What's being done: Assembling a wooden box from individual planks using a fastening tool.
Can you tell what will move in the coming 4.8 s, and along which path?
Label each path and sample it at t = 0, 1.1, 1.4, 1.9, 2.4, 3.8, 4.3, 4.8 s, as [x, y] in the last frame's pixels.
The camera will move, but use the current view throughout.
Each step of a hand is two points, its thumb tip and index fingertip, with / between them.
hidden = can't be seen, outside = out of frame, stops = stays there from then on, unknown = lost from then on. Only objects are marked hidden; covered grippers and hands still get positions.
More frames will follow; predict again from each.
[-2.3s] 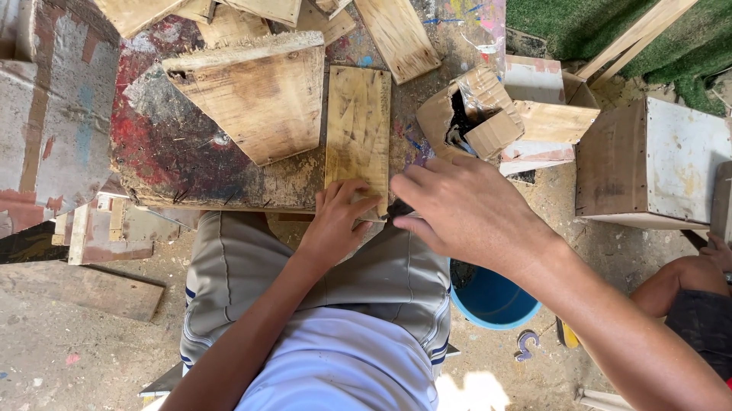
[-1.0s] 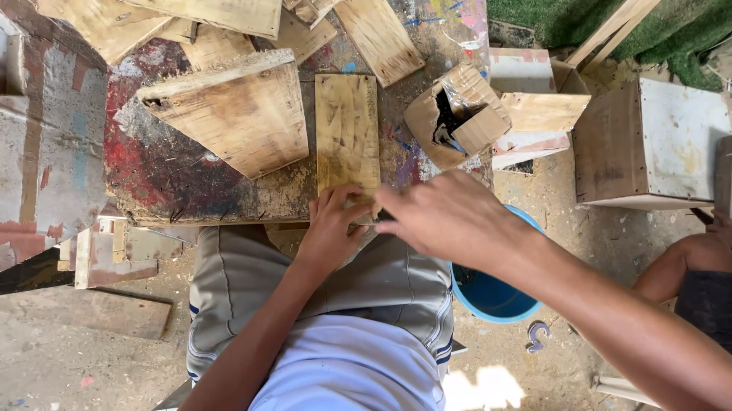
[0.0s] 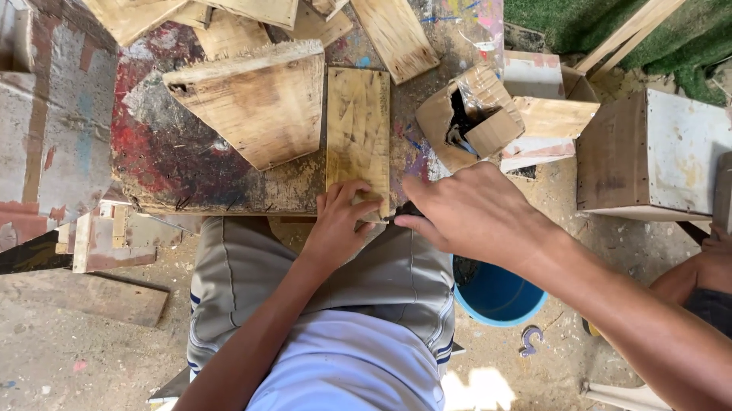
black-handled screwdriver: [409, 210] [399, 214] [408, 212] [392, 216] [387, 218] [420, 207] [423, 215] [414, 226]
right hand: [411, 223]/[398, 183] [404, 230]/[390, 194] [411, 220]/[406, 191] [411, 222]/[400, 204] [412, 231]/[405, 216] [426, 209]/[440, 191] [418, 222]/[422, 207] [393, 191]/[420, 241]

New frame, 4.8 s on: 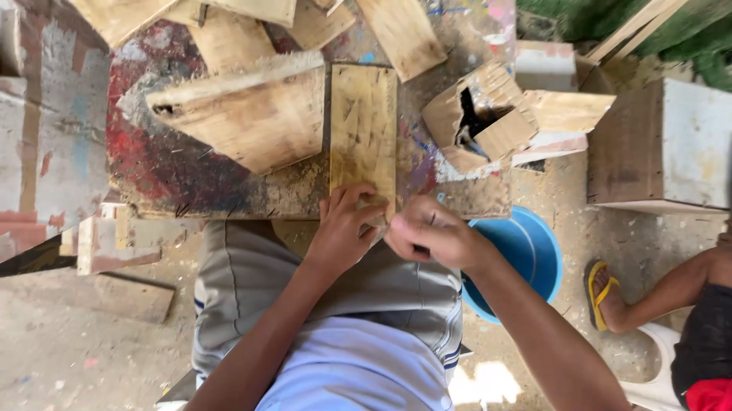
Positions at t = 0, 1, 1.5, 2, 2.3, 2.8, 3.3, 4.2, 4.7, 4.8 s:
black-handled screwdriver: [419, 247] [429, 223] [434, 216] [412, 239] [412, 245] [432, 226] [415, 232] [421, 229] [413, 233] [408, 236]
right hand: [397, 211]/[425, 262] [412, 200]/[433, 239] [428, 193]/[431, 235] [439, 245]/[408, 230] [422, 262]/[428, 242] [441, 230]/[463, 224] [428, 240]/[445, 230] [456, 249]/[451, 231] [458, 241]/[428, 240] [449, 239]/[423, 241]

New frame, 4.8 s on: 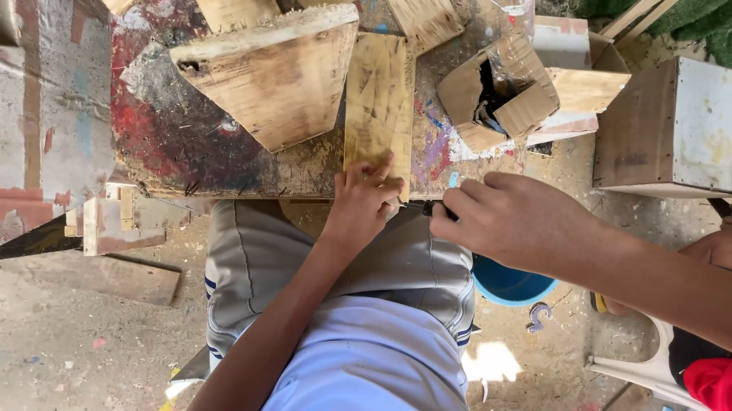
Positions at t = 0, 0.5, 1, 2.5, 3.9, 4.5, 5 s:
black-handled screwdriver: [432, 209] [435, 203] [441, 196] [438, 198] [440, 199] [426, 197] [429, 203]
right hand: [475, 211]/[448, 213] [445, 220]/[465, 211] [488, 207]/[470, 198] [472, 227]/[464, 203] [453, 212]/[457, 183] [454, 208]/[443, 206] [460, 220]/[450, 212]

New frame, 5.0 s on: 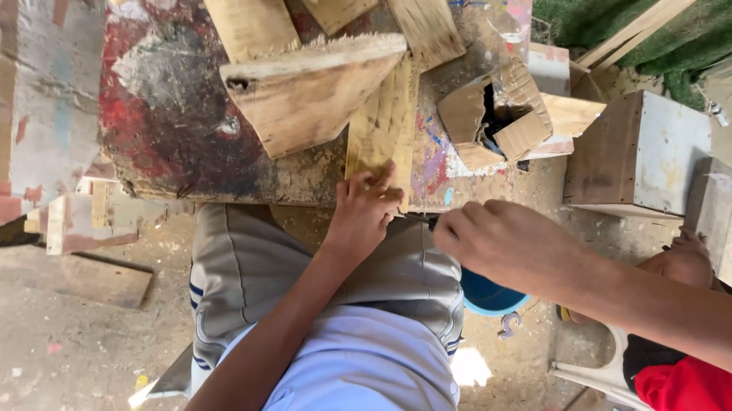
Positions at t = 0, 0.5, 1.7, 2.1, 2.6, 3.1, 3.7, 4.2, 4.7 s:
black-handled screwdriver: [433, 223] [457, 226] [417, 219] [437, 224] [429, 221] [426, 223] [436, 226] [446, 226] [467, 229]
right hand: [464, 240]/[454, 232] [475, 255]/[476, 226] [459, 222]/[449, 227] [457, 247]/[430, 209] [486, 218]/[445, 219] [476, 226]/[447, 225] [484, 225]/[459, 222] [458, 245]/[463, 226] [475, 222]/[491, 243]

